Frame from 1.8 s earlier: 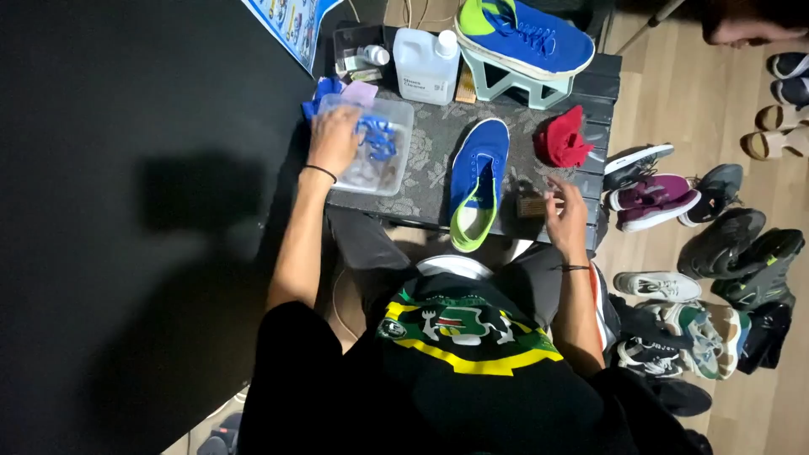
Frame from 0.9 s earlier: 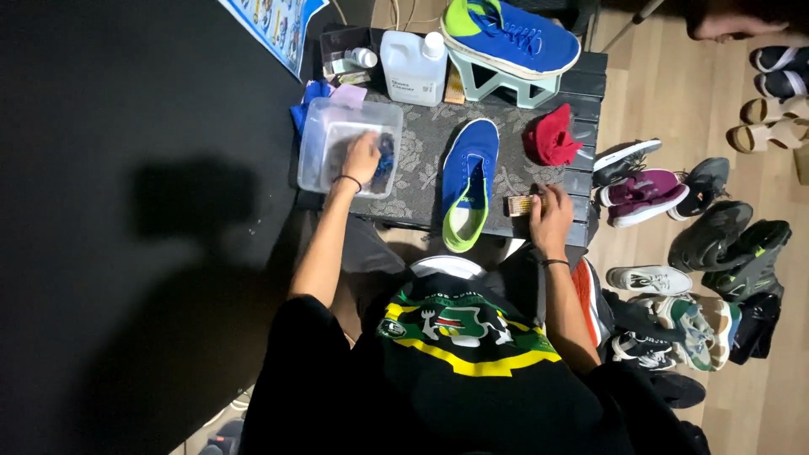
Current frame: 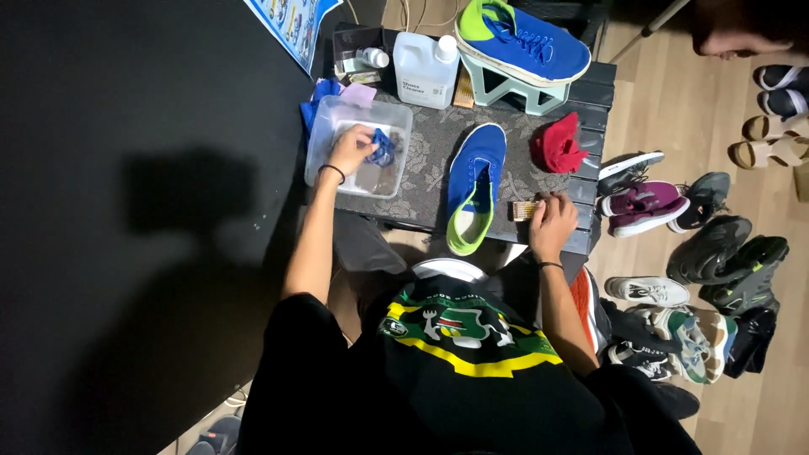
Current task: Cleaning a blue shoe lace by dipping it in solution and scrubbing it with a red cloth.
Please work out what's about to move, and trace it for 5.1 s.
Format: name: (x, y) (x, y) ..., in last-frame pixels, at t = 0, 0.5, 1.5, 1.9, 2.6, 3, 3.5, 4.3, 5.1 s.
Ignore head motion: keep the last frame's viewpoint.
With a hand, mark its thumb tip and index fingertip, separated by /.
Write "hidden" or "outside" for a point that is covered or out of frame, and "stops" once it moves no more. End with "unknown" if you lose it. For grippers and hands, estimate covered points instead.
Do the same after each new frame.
blue shoelace: (380, 148) (394, 148) (381, 148) (370, 158) (376, 145) (377, 147) (391, 157) (383, 158) (355, 130)
left hand: (377, 147)/(373, 133) (397, 148)/(401, 133) (379, 137)/(380, 133) (353, 116)/(367, 139) (367, 112)/(379, 130) (381, 156)/(367, 132) (387, 146)/(375, 139) (378, 150)/(381, 149) (357, 118)/(359, 130)

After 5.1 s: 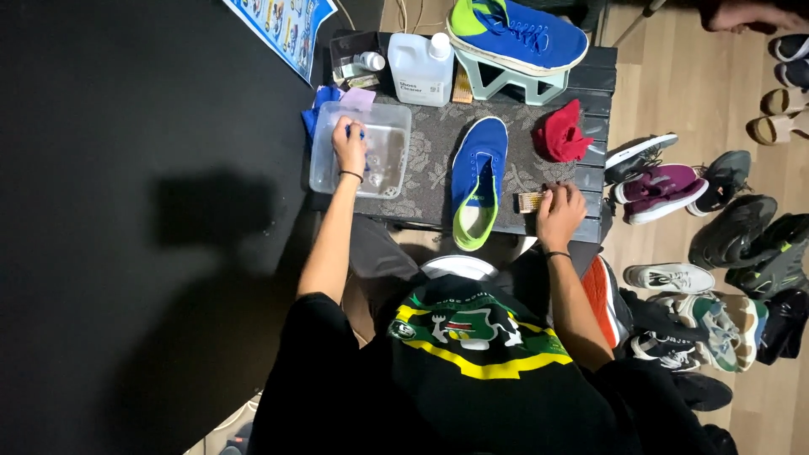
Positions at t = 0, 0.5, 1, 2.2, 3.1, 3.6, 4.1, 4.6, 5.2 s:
blue shoelace: (355, 133) (374, 156) (366, 155) (398, 146) (359, 139) (360, 137) (361, 135) (362, 133) (353, 141)
left hand: (356, 120)/(359, 133) (345, 111)/(360, 132) (376, 160)/(356, 147) (403, 158)/(395, 153) (357, 129)/(362, 125) (348, 110)/(358, 137) (337, 110)/(353, 134) (359, 127)/(368, 118) (329, 116)/(353, 137)

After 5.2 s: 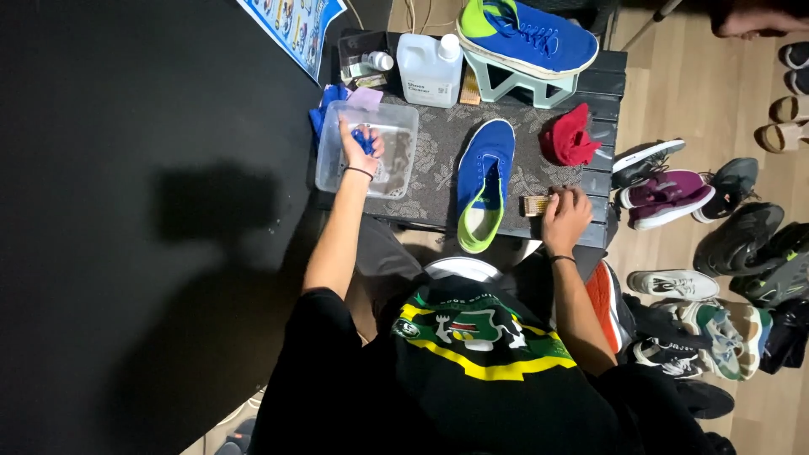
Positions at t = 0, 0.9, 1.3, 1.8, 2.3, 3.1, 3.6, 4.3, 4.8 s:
blue shoelace: (363, 140) (363, 128) (363, 123) (355, 132) hidden hidden hidden hidden hidden
left hand: (340, 115)/(363, 136) (344, 103)/(363, 132) (356, 111)/(363, 98) (351, 121)/(356, 123) (341, 100)/(360, 130) (371, 104)/(378, 135) (360, 97)/(366, 133) (357, 103)/(368, 131) (402, 118)/(404, 104)
right hand: (554, 192)/(554, 191) (552, 194)/(552, 191) (553, 193)/(555, 190) (554, 192)/(555, 191) (552, 192)/(554, 190) (552, 191)/(555, 188) (531, 141)/(531, 120) (383, 118)/(366, 119) (416, 94)/(395, 90)

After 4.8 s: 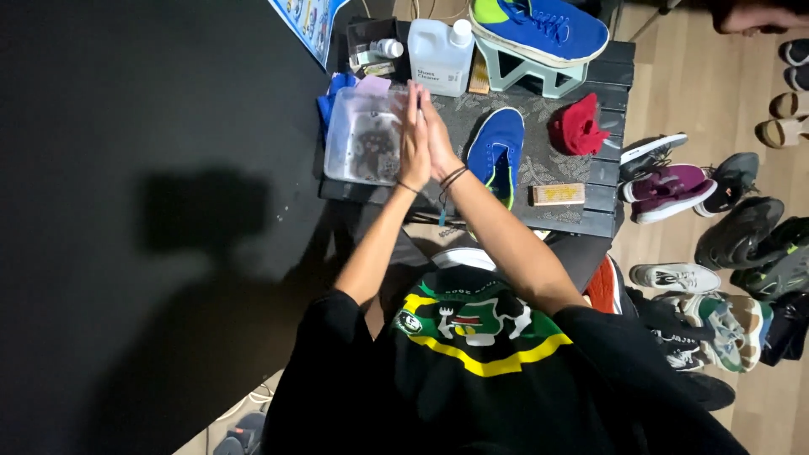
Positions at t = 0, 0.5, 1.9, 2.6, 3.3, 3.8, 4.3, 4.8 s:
red cloth: (579, 126) (579, 126) (579, 126) (567, 147) (483, 223) (480, 170) (465, 193) (527, 182)
left hand: (413, 117)/(414, 104) (385, 161)/(368, 135) (397, 186)/(405, 170) (445, 195)/(477, 182) (447, 149)/(499, 124) (458, 146)/(480, 120) (468, 150)/(497, 135) (490, 179)/(487, 139)
right hand: (426, 93)/(404, 89) (370, 92)/(376, 122) (583, 90)/(580, 90) (600, 107)/(578, 117) (513, 160)/(504, 151) (484, 183)/(474, 166) (449, 213)/(439, 192) (570, 151)/(536, 168)

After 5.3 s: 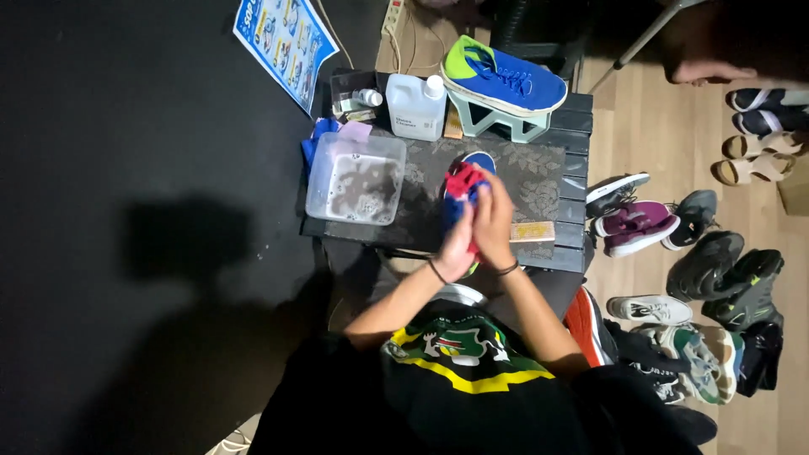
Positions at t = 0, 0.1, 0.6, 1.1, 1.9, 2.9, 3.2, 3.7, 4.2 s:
blue shoelace: (473, 195) (486, 183) (477, 207) hidden hidden hidden hidden (466, 212) (473, 211)
red cloth: (464, 187) (475, 179) (460, 201) (474, 192) (497, 199) (474, 203) (460, 198) (456, 194) (465, 199)
left hand: (466, 205)/(486, 195) (475, 217)/(479, 202) (463, 194)/(452, 167) (468, 202)/(470, 189) (486, 226)/(500, 208) (476, 208)/(475, 190) (472, 186)/(460, 188) (459, 185)/(453, 174) (460, 188)/(440, 156)
right hand: (484, 186)/(474, 170) (502, 173)/(487, 161) (493, 202)/(474, 188) (489, 189)/(484, 162) (510, 188)/(499, 165) (496, 193)/(483, 171) (464, 214)/(476, 183) (468, 218)/(477, 178) (484, 204)/(499, 181)

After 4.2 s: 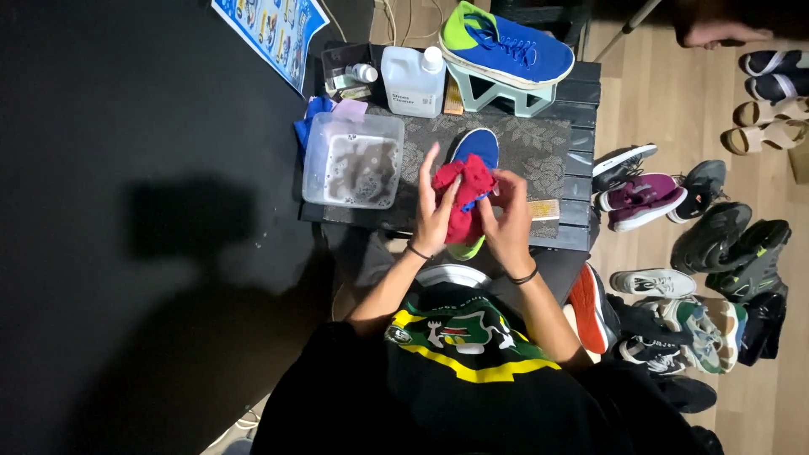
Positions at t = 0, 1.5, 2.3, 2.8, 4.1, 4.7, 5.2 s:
blue shoelace: (471, 203) (486, 199) (516, 196) (488, 204) (468, 197) (527, 232) (524, 231)
red cloth: (463, 192) (455, 213) (402, 176) (464, 206) (282, 172) (430, 176) (431, 180)
left hand: (457, 181)/(437, 148) (472, 210)/(459, 187) (400, 169)/(387, 152) (472, 199)/(458, 172) (224, 160)/(281, 139) (431, 160)/(417, 136) (406, 159)/(431, 143)
right hand: (482, 196)/(498, 173) (472, 197)/(474, 197) (676, 192)/(669, 203) (495, 216)/(489, 200) (612, 224)/(612, 224) (462, 198)/(467, 165) (442, 222)/(449, 187)

